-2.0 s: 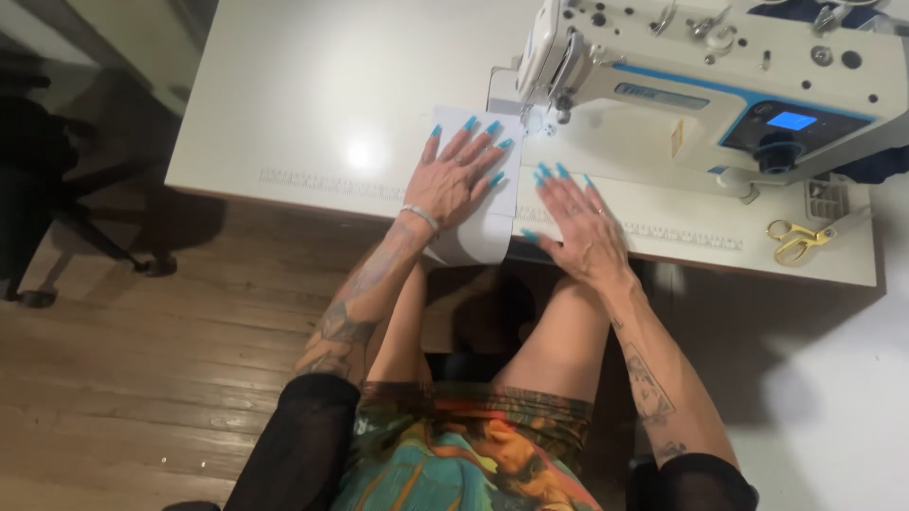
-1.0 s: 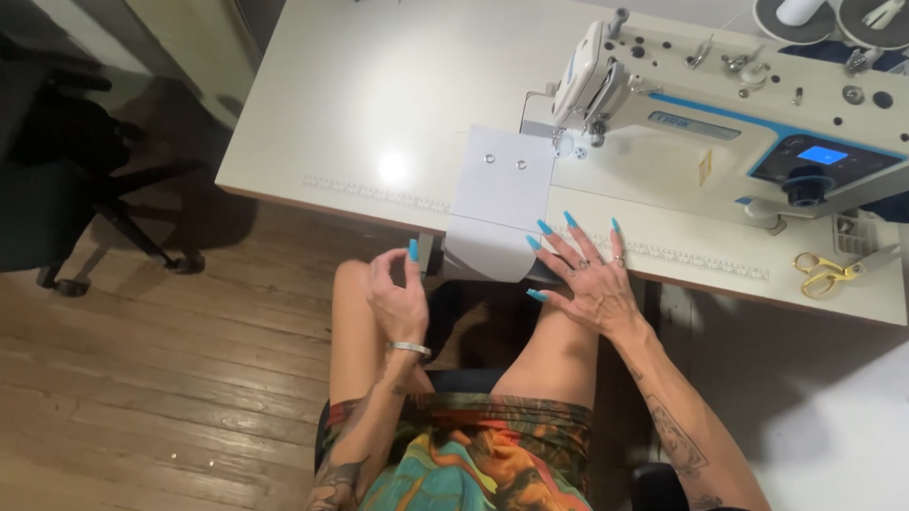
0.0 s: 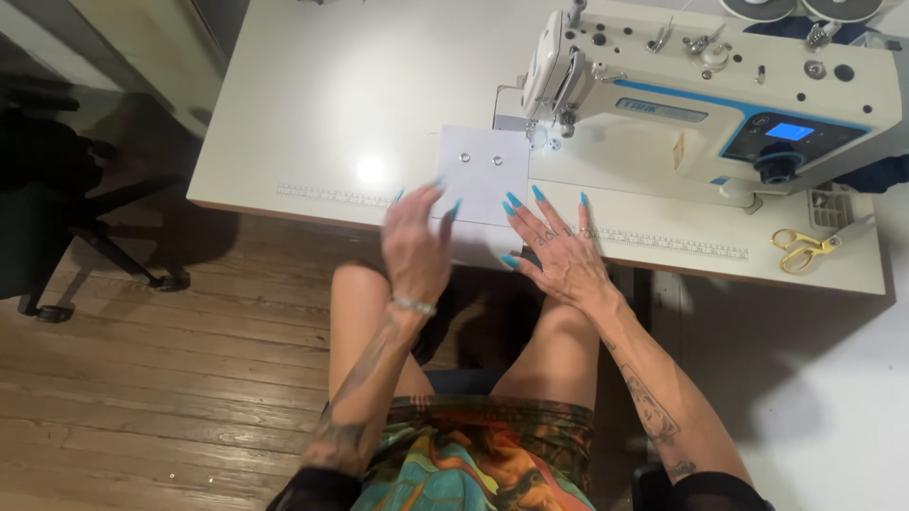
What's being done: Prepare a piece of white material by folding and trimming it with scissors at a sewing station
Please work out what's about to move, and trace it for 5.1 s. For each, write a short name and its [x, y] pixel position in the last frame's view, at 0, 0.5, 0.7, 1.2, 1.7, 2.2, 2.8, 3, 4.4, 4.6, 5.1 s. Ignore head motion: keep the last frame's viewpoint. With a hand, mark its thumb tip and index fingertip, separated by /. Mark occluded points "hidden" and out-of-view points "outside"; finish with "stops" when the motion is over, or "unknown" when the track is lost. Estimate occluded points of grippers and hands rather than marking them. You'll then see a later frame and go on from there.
white fabric piece with two eyelets: [480, 199] [490, 213] [489, 214] [488, 219] [485, 218] [485, 216] [488, 209] [488, 205] [487, 186] stops
left hand: [448, 211]/[438, 196] [512, 185]/[517, 153] [509, 186]/[514, 154] [509, 190]/[517, 160] [506, 191]/[513, 162] [508, 188]/[515, 159] [510, 175]/[517, 147] [510, 170]/[518, 143] [510, 139]/[517, 114] [512, 135]/[517, 110] [509, 123]/[519, 100]
right hand: [507, 263]/[506, 216] [527, 264]/[526, 216] [569, 255]/[577, 207] [604, 237]/[611, 201] [592, 240]/[608, 205] [592, 242]/[610, 205] [594, 240]/[613, 203] [593, 241]/[614, 202] [590, 236]/[612, 198] [589, 236]/[613, 197] [595, 232]/[615, 191]

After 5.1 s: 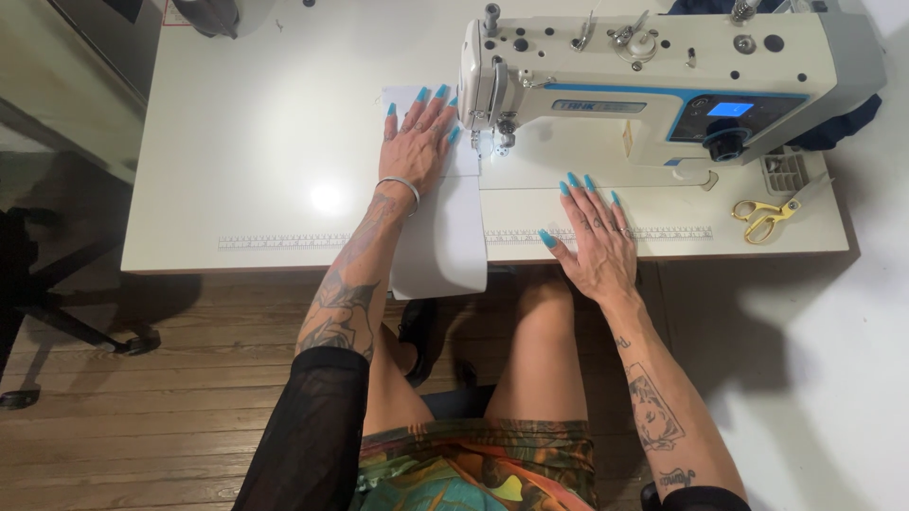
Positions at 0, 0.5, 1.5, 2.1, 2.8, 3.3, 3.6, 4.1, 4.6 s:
white fabric piece with two eyelets: [438, 193] [434, 187] [433, 167] [441, 167] [434, 173] [434, 182] [434, 178] [435, 162] [440, 169]
left hand: [447, 134]/[454, 109] [441, 127]/[452, 97] [445, 100]/[454, 68] [446, 120]/[454, 93] [454, 173]/[454, 144] [458, 185]/[455, 151] [458, 183]/[455, 150] [458, 169]/[457, 136] [438, 153]/[453, 118]
right hand: [549, 237]/[564, 191] [467, 277]/[462, 225] [463, 277]/[465, 221] [465, 279]/[467, 218] [652, 205]/[663, 183] [646, 208]/[682, 171] [642, 208]/[687, 169] [633, 201]/[680, 156] [733, 210]/[746, 196]

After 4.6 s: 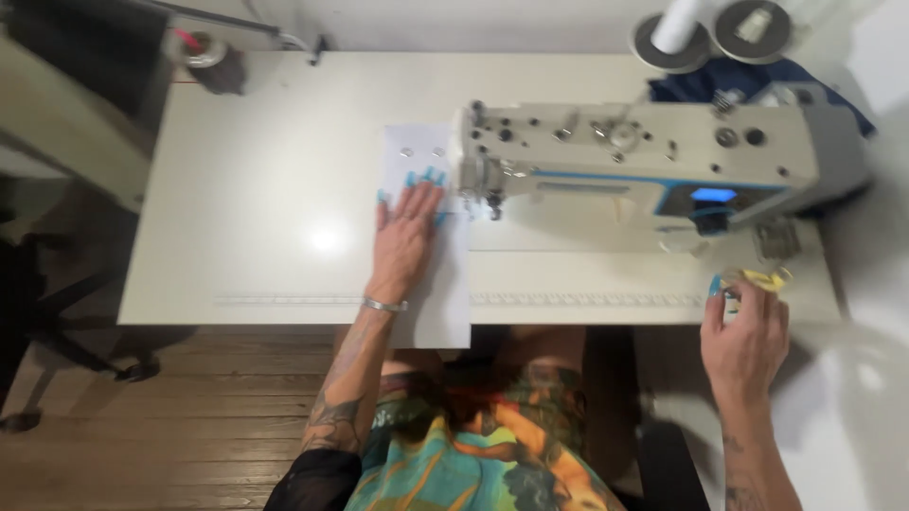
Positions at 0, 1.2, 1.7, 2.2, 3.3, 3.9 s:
white fabric piece with two eyelets: [429, 237] [339, 273] [324, 280] [320, 274] hidden [312, 268]
gold-handled scissors: [767, 281] [734, 330] [436, 323] [446, 255] [350, 273] [348, 273]
left hand: [427, 222]/[443, 188] [354, 272]/[337, 242] [350, 289]/[329, 259] [349, 289]/[332, 263] unknown
right hand: [716, 294]/[727, 283] [750, 371]/[760, 354] [447, 341]/[462, 363] [450, 285]/[483, 296] [375, 310]/[412, 307] [384, 310]/[418, 313]

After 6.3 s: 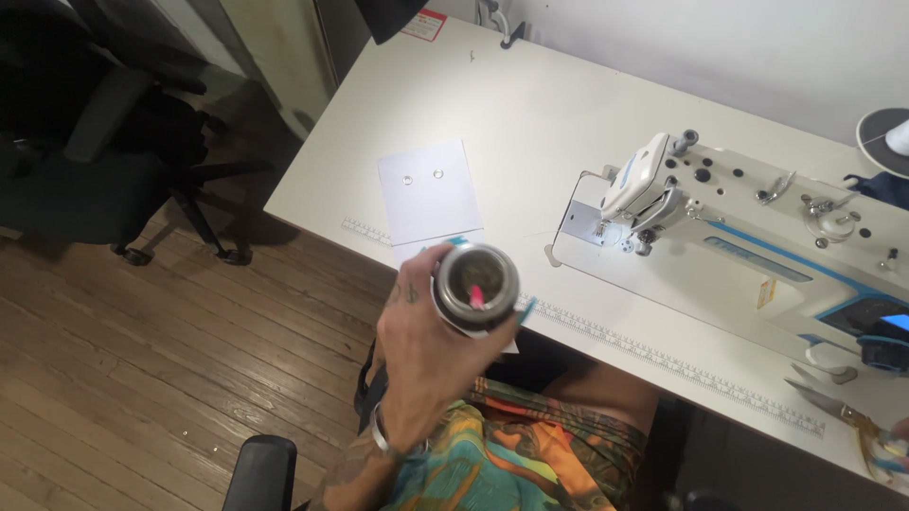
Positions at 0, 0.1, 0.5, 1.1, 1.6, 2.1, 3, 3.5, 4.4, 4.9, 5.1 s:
white fabric piece with two eyelets: [436, 224] [436, 224] [436, 224] [448, 268] [549, 304] [645, 340] [675, 340] [674, 335] [665, 336] [637, 352] [632, 352]
mate cup with pink straw: [476, 288] [486, 311] [450, 383] [436, 393] [472, 366] [571, 414] [674, 468] [644, 465] [388, 177] [370, 175] [375, 179]
left hand: [511, 311]/[448, 247] [530, 336]/[456, 260] [510, 409]/[418, 330] [502, 405]/[403, 338] [525, 401]/[438, 317] [591, 437]/[534, 345] [628, 434]/[642, 427] [591, 429]/[615, 395] [439, 187]/[387, 159] [407, 187]/[359, 166] [406, 194]/[357, 169]

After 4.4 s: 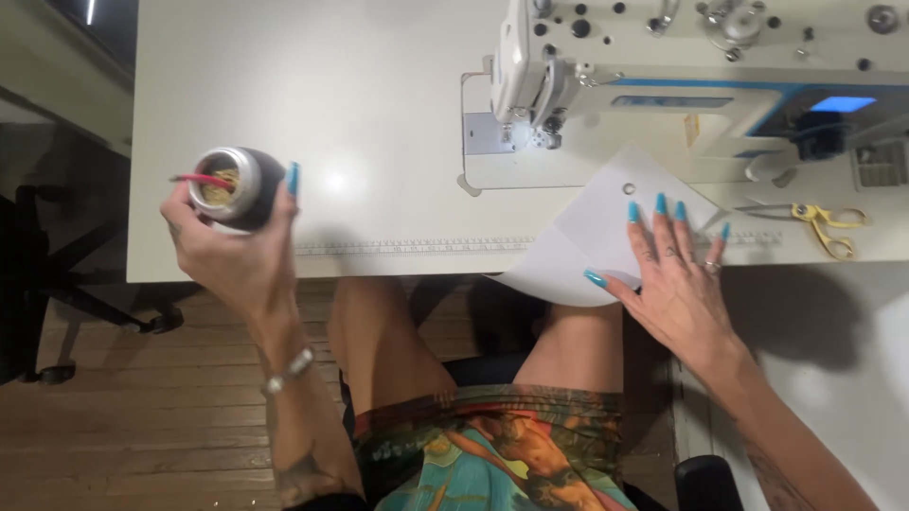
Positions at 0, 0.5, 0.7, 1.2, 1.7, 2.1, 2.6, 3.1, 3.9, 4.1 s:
white fabric piece with two eyelets: [608, 238] [595, 292] [586, 294] [630, 292] [649, 320] [639, 340] [565, 203] [586, 176] [550, 197] [545, 199]
left hand: [294, 179]/[205, 176] [266, 190]/[192, 192] [272, 196]/[194, 195] [353, 275]/[265, 281] [482, 222]/[475, 182] [540, 240]/[548, 198] [472, 210]/[482, 169] [517, 231]/[529, 192] [528, 242]/[524, 195] [526, 241]/[523, 194]
right hand: [600, 280]/[633, 221] [568, 295]/[591, 229] [581, 283]/[588, 229] [633, 274]/[643, 219] [628, 281]/[638, 229] [597, 289]/[606, 229] [543, 247]/[543, 197] [578, 225]/[586, 176] [558, 219]/[564, 168] [556, 219]/[563, 167]

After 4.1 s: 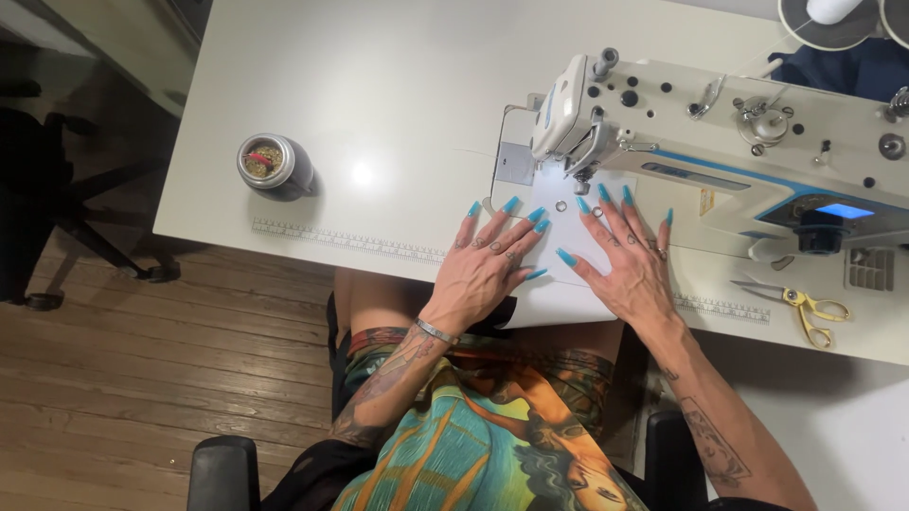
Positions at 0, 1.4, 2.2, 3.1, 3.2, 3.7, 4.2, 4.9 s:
white fabric piece with two eyelets: [571, 247] [572, 272] [569, 279] [568, 280] [569, 278] [570, 265] [575, 258] [570, 254]
left hand: [535, 272]/[541, 228] [514, 334]/[528, 315] [502, 331]/[524, 326] [509, 341]/[523, 330] [509, 339]/[523, 328] [514, 327]/[524, 312] [526, 314]/[530, 295] [529, 287]/[531, 265]
right hand: [568, 258]/[583, 211] [561, 295]/[567, 240] [573, 303]/[564, 264] [574, 306]/[566, 269] [574, 305]/[566, 268] [574, 294]/[566, 256] [578, 273]/[569, 234] [559, 261]/[557, 213]

